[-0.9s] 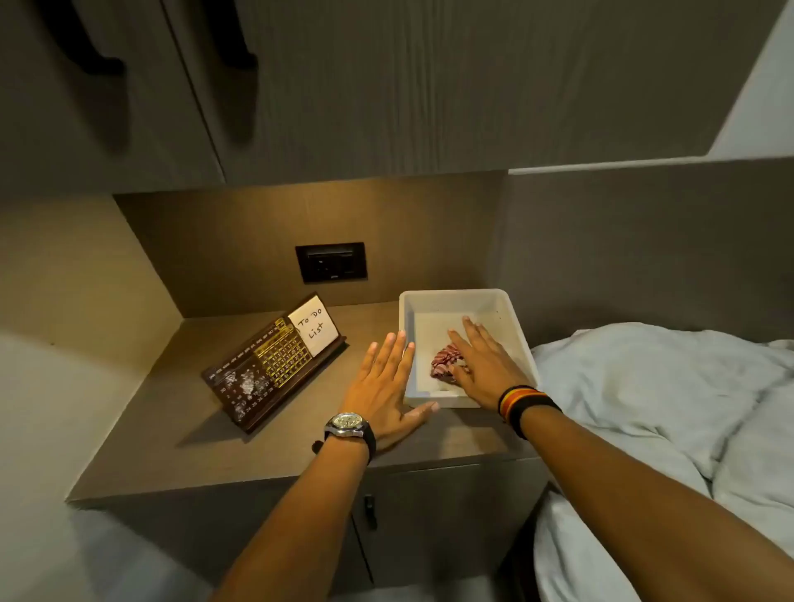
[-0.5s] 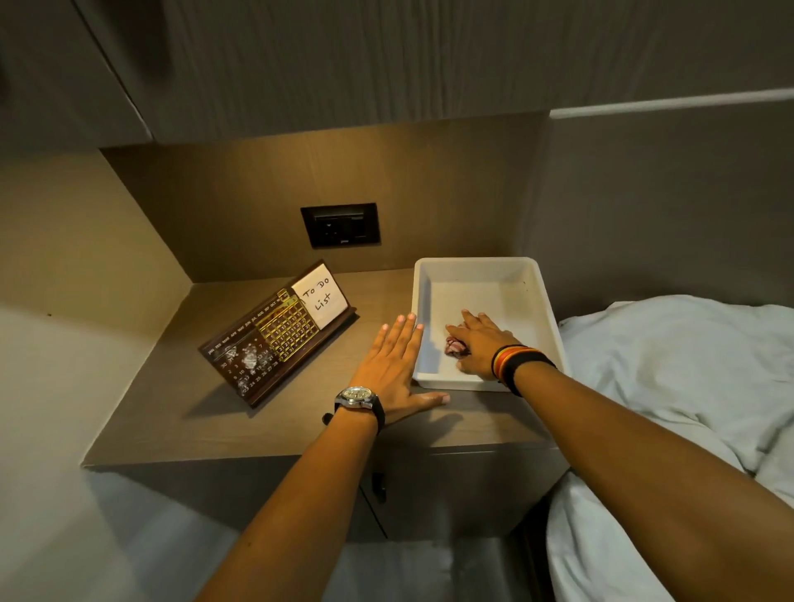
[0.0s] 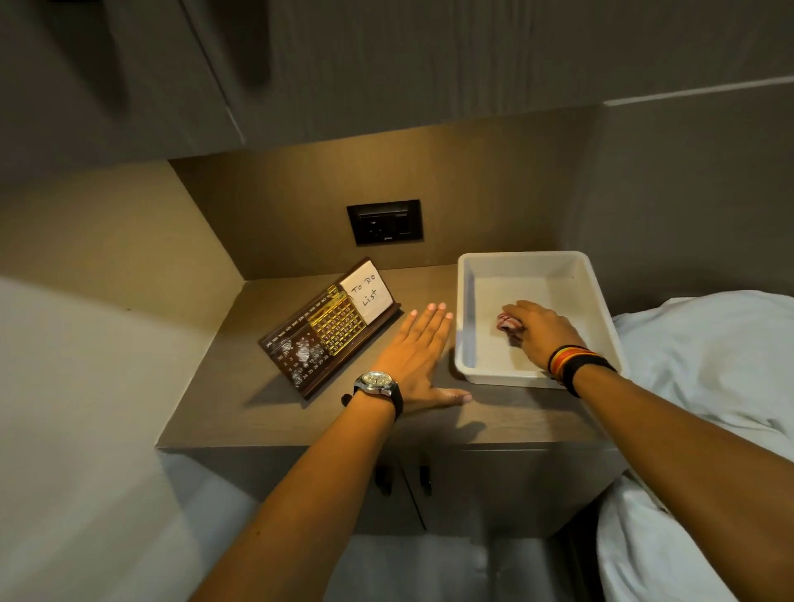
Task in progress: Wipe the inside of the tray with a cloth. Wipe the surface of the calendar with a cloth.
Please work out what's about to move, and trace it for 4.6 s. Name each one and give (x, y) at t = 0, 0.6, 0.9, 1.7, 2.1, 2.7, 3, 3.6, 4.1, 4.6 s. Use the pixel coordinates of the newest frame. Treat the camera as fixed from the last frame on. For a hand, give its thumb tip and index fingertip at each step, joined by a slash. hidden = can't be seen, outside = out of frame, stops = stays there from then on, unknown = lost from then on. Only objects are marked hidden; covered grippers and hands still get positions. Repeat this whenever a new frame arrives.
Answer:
red and white checked cloth: (510, 324) (348, 320) (286, 341) (298, 342) (309, 338) (311, 362) (328, 336) (365, 303) (343, 334) (329, 327)
brown wooden desk calendar with to-do note: (331, 326) (323, 329) (328, 323) (341, 315) (344, 314) (348, 314) (349, 312) (350, 321) (352, 315) (354, 308)
left hand: (464, 391)/(440, 311) (282, 389)/(291, 288) (268, 385)/(290, 285) (308, 380)/(313, 292) (315, 381)/(315, 293) (321, 381)/(317, 293) (327, 378)/(320, 293) (336, 384)/(332, 286) (343, 378)/(330, 287) (343, 374)/(329, 291)
right hand: (516, 331)/(505, 306) (365, 326)/(369, 292) (304, 346)/(318, 314) (319, 367)/(320, 327) (329, 363)/(329, 323) (323, 389)/(334, 350) (334, 364)/(350, 331) (373, 321)/(376, 295) (360, 357)/(356, 323) (347, 356)/(338, 319)

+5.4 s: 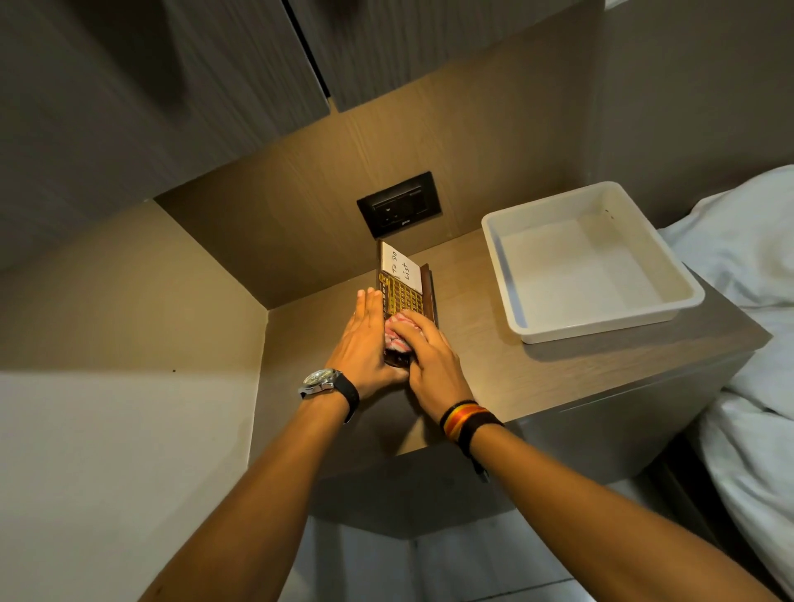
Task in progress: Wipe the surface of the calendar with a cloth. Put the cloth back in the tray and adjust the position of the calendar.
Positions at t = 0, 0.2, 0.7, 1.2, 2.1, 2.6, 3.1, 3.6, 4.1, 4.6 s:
red and white checked cloth: (396, 335) (412, 363) (535, 250) (556, 271) hidden hidden (573, 274) stops
brown wooden desk calendar with to-do note: (403, 300) (407, 306) (415, 313) (412, 309) (410, 308) (404, 305) (390, 309) (386, 316) stops
left hand: (420, 368)/(375, 289) (423, 369)/(376, 288) (451, 362)/(395, 266) (592, 343)/(521, 285) (462, 348)/(405, 362) (421, 335)/(372, 356) (336, 316)/(312, 327) (331, 330)/(316, 337) (372, 374)/(332, 360) (386, 382)/(353, 362)
right hand: (413, 360)/(394, 328) (427, 384)/(406, 353) (543, 267)/(530, 234) (568, 283)/(549, 257) (428, 258)/(424, 238) (430, 252)/(413, 246) (462, 287)/(448, 275) (456, 314)/(445, 298) (452, 355)/(448, 314) (453, 357)/(451, 320)

